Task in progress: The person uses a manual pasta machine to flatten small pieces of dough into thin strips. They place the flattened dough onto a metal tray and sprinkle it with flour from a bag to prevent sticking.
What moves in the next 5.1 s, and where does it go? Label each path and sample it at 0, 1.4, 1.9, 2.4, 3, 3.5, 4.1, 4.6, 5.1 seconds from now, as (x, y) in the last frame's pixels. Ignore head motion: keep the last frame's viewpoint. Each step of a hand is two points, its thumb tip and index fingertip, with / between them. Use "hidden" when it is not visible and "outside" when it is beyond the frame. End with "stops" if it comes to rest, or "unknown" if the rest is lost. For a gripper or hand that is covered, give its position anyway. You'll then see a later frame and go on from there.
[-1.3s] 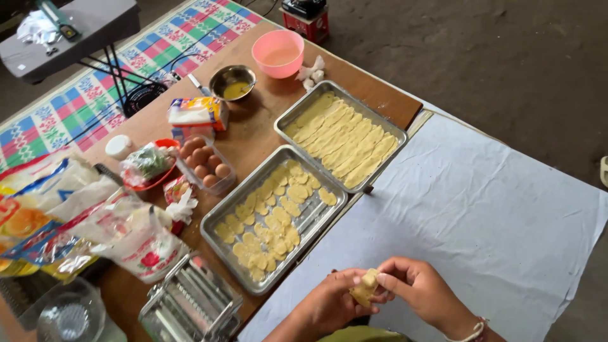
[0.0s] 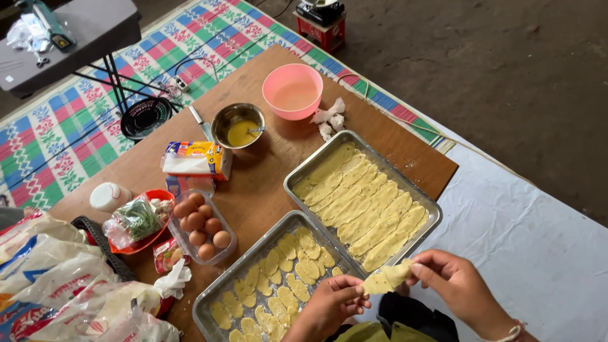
flattened dough strip: (387, 278) (346, 168) (338, 171) (341, 155) (344, 160) (353, 191) (389, 224) (377, 211) (343, 177)
left hand: (365, 289)/(366, 289) (323, 177)/(322, 178) (318, 177)/(317, 178) (330, 145)/(329, 145) (336, 151)/(333, 153) (331, 186)/(329, 188) (365, 240)/(367, 240) (354, 228)/(356, 228) (321, 197)/(320, 199)
right hand: (413, 268)/(406, 271) (367, 158)/(361, 156) (356, 164)/(353, 161) (352, 162)/(350, 158) (350, 177)/(332, 162) (378, 190)/(371, 191) (411, 212)/(408, 213) (397, 194)/(393, 197) (364, 162)/(359, 163)

